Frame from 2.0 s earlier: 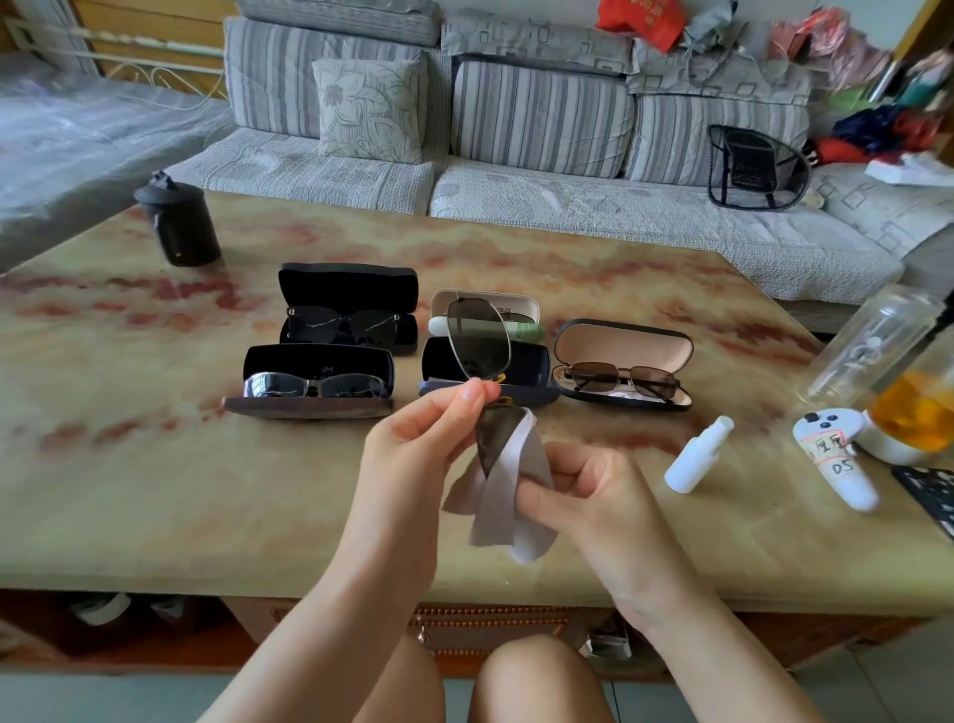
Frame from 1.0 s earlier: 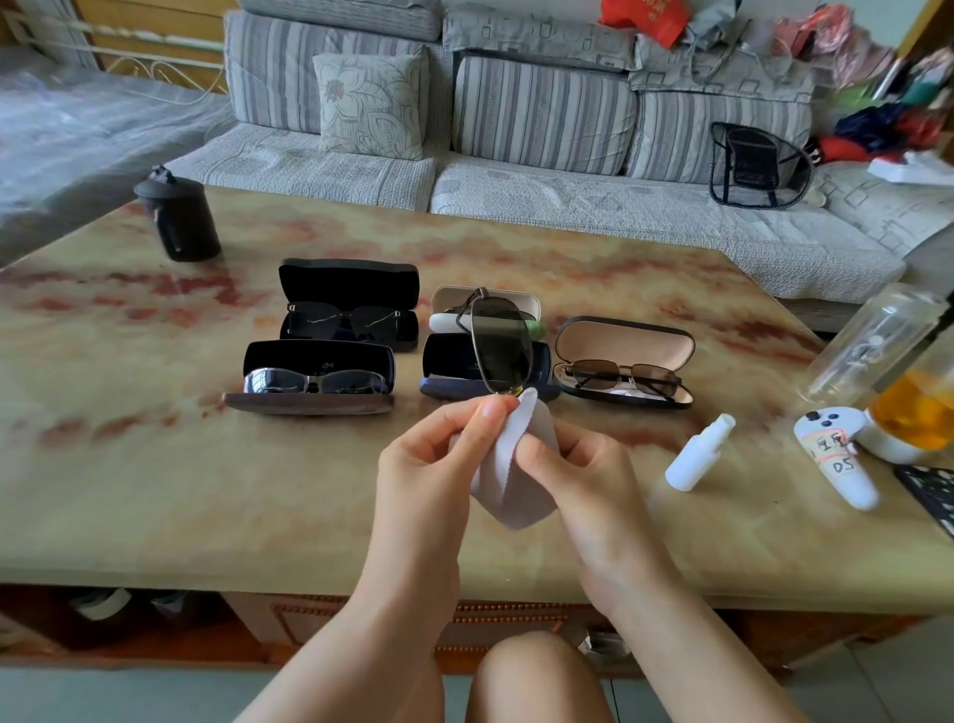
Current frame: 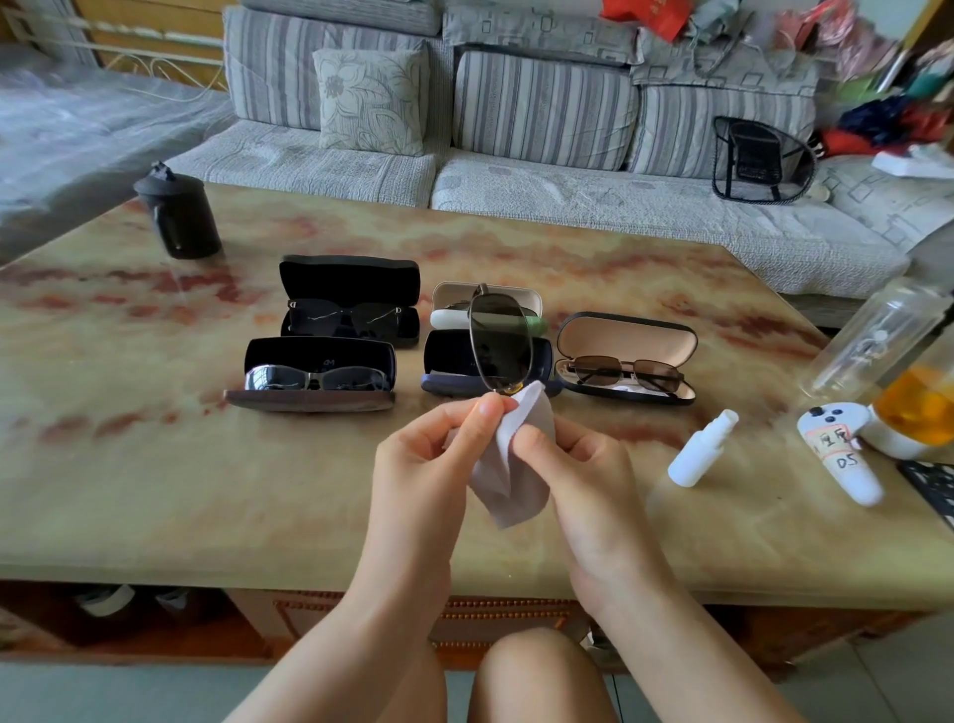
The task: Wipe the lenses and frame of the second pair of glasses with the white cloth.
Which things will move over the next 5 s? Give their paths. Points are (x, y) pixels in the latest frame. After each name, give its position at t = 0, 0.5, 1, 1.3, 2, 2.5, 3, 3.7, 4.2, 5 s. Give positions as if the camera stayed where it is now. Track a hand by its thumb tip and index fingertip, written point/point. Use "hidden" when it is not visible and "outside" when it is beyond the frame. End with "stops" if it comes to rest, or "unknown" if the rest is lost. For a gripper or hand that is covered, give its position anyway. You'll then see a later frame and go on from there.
thin metal-framed sunglasses with green-tinted lenses: (505, 386) (498, 386) (511, 394) (509, 395) (507, 393) (497, 390) (487, 386) (493, 397) (500, 422) (530, 435)
white cleaning cloth: (513, 461) (531, 450) (553, 458) (549, 450) (545, 488) (544, 484) (521, 514) (495, 511) (547, 448) (541, 436)
left hand: (499, 400)/(526, 410) (488, 390)/(520, 404) (502, 390)/(523, 412) (499, 392)/(522, 409) (500, 386)/(518, 407) (491, 381)/(507, 395) (478, 380)/(503, 389) (480, 393)/(504, 408) (489, 417)/(512, 439) (494, 420)/(489, 383)
right hand: (515, 438)/(489, 433) (531, 412)/(506, 430) (542, 434)/(565, 492) (529, 418)/(550, 476) (525, 455)/(540, 516) (526, 456)/(554, 514) (532, 492)/(489, 505) (473, 507)/(466, 491) (557, 426)/(521, 436) (530, 422)/(520, 400)

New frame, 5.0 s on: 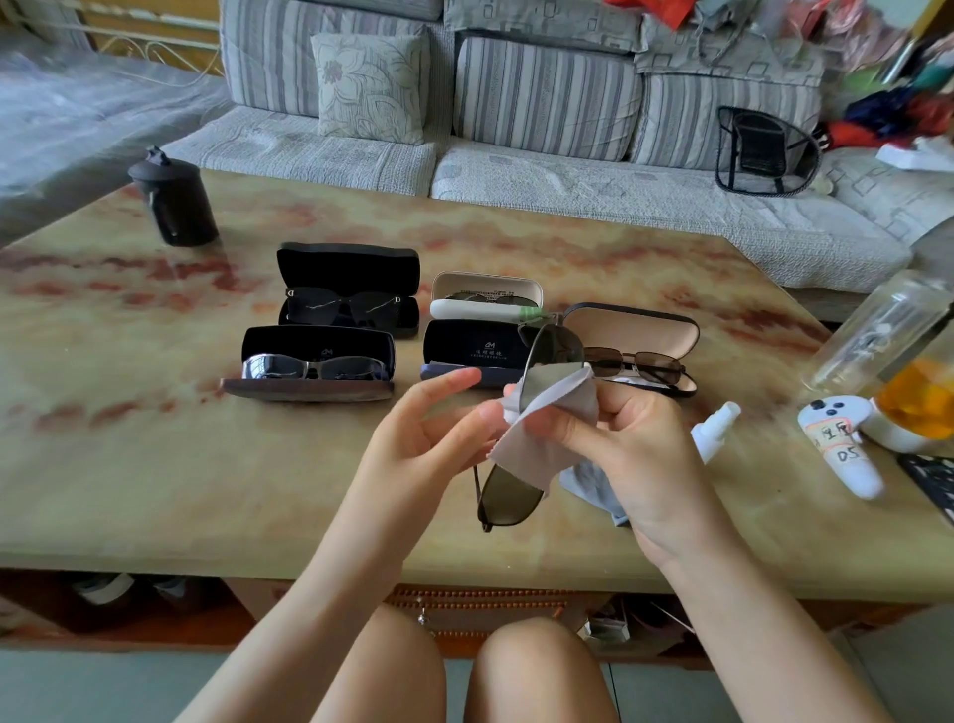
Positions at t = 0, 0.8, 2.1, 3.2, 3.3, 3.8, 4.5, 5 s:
thin metal-framed sunglasses with green-tinted lenses: (531, 425) (519, 424) (525, 415) (525, 412) (525, 413) (518, 427) (496, 426) (484, 421)
white cleaning cloth: (543, 426) (541, 437) (553, 440) (553, 433) (559, 429) (580, 384) (591, 376) (580, 290)
left hand: (495, 410)/(490, 372) (519, 426)/(515, 440) (516, 429)/(545, 426) (525, 421)/(540, 421) (516, 429)/(543, 413) (509, 429)/(511, 460) (502, 422)/(496, 457) (481, 403)/(478, 443)
right hand: (531, 411)/(521, 389) (533, 416)/(513, 402) (529, 401)/(520, 419) (545, 404)/(530, 422) (546, 396)/(542, 427) (555, 344)/(561, 379) (560, 346)/(569, 372) (580, 298)/(574, 321)

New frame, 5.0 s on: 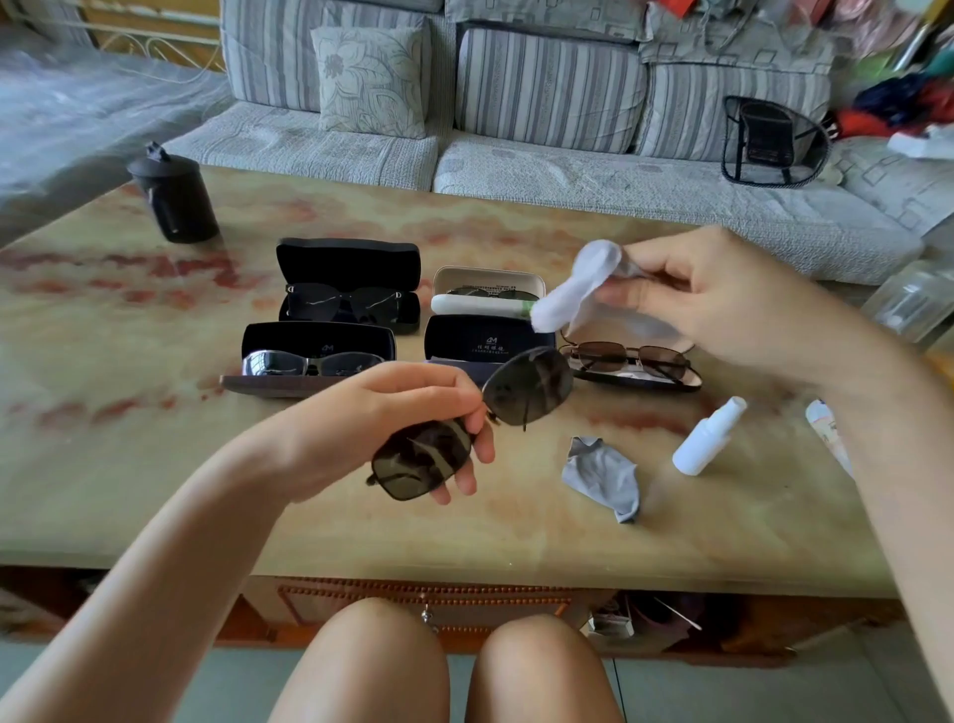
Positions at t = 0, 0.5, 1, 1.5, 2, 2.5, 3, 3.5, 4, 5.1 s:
thin metal-framed sunglasses with green-tinted lenses: (483, 417) (491, 422) (491, 430) (511, 386) (510, 392) (511, 389) (511, 395) (527, 416) (511, 400) (502, 406)
white cleaning cloth: (581, 283) (512, 374) (530, 425) (553, 405) (535, 409) (534, 396) (567, 382) (540, 413) (566, 383) (589, 452)
left hand: (479, 399)/(477, 441) (495, 413)/(486, 454) (502, 418)/(486, 456) (506, 450)/(510, 370) (497, 433)/(515, 369) (497, 419)/(515, 365) (493, 430)/(512, 379) (506, 451)/(535, 393) (495, 430)/(512, 377) (486, 439)/(501, 383)
right hand: (582, 292)/(575, 315) (511, 402)/(565, 434) (515, 426)/(518, 452) (524, 384)/(537, 416) (526, 398)/(534, 414) (518, 374)/(561, 415) (582, 401)/(614, 439) (547, 411)/(550, 437) (577, 409)/(590, 427) (562, 456)/(575, 456)

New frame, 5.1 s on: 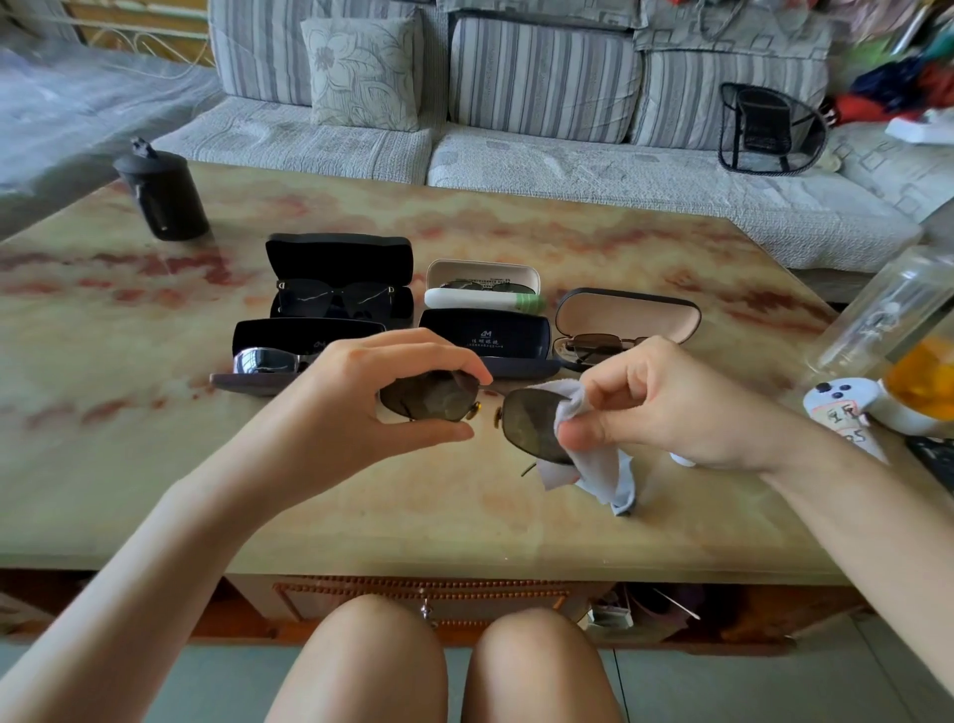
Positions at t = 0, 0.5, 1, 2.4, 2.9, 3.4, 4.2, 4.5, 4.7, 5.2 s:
thin metal-framed sunglasses with green-tinted lenses: (492, 400) (489, 395) (473, 385) (495, 389) (512, 415) (519, 416) (495, 418) (506, 405) (473, 372) (429, 329)
white cleaning cloth: (580, 446) (568, 438) (569, 395) (573, 416) (509, 410) (492, 415) (469, 419) (491, 367) (552, 337) (512, 450)
left hand: (476, 434)/(491, 377) (478, 438)/(492, 378) (453, 425)/(470, 368) (436, 445)/(439, 337) (475, 453)/(469, 358) (482, 453)/(473, 355) (463, 445)/(450, 344) (458, 454)/(456, 354) (433, 425)/(428, 339) (377, 389)/(370, 297)
right hand: (553, 450)/(566, 449) (542, 469)/(556, 445) (545, 401)/(537, 419) (559, 420)/(561, 429) (492, 367)/(527, 428) (453, 378)/(475, 414) (430, 390)/(477, 430) (469, 327)/(526, 388) (538, 315)/(588, 352) (554, 312)/(523, 326)

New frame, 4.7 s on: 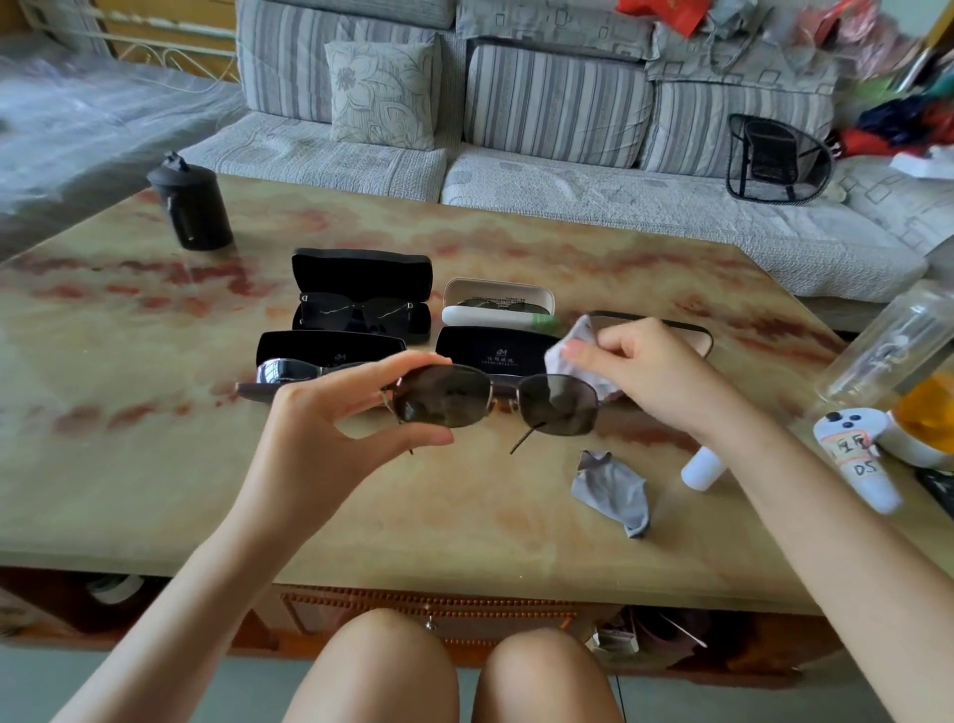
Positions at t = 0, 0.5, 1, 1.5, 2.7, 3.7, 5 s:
thin metal-framed sunglasses with green-tinted lenses: (504, 392) (459, 343) (489, 348) (505, 355) (488, 373) (477, 360) (508, 362)
white cleaning cloth: (580, 361) (534, 468) (534, 468) (534, 468) (523, 375) (518, 489) (518, 489)
left hand: (465, 442)/(461, 360) (410, 405)/(406, 317) (437, 407)/(433, 323) (453, 407)/(445, 326) (451, 422)/(437, 347) (443, 413)/(422, 334) (466, 380)/(461, 361)
right hand: (561, 338)/(608, 376) (579, 336)/(548, 349) (597, 353)/(560, 359) (610, 367)/(567, 368) (523, 377)/(516, 361) (522, 455)/(521, 462) (560, 364)/(552, 364)

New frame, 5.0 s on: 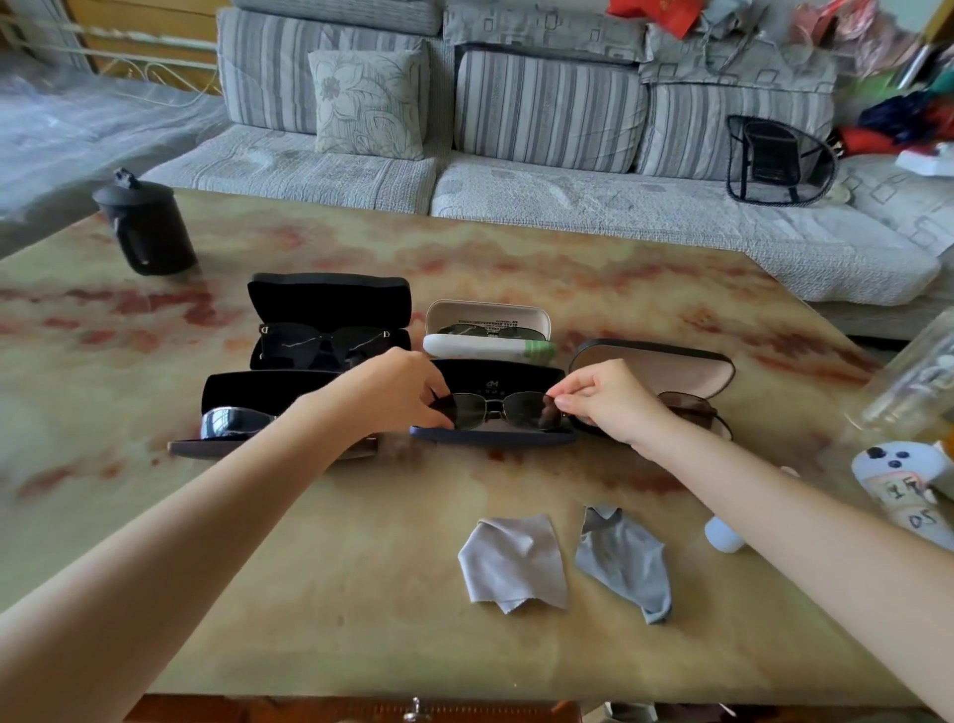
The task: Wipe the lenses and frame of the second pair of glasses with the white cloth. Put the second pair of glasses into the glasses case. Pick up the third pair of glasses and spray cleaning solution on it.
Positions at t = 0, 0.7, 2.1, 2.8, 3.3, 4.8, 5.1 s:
silver-framed wraparound sunglasses: (246, 423) (246, 423) (272, 386) (330, 366) (431, 375) (559, 478) (549, 483)
small white spray bottle: (730, 528) (730, 528) (730, 528) (730, 528) (730, 528) (768, 554) (760, 565)
left hand: (449, 423)/(444, 399) (434, 370)/(438, 376) (239, 434)/(220, 351) (295, 419)/(273, 319) (368, 445)/(355, 337) (523, 553)/(520, 445) (516, 554)/(514, 449)
right hand: (558, 399)/(548, 401) (566, 377)/(534, 376) (280, 380)/(271, 387) (434, 442)/(412, 364) (607, 433)/(561, 367) (752, 502)/(681, 412) (705, 524)/(693, 432)

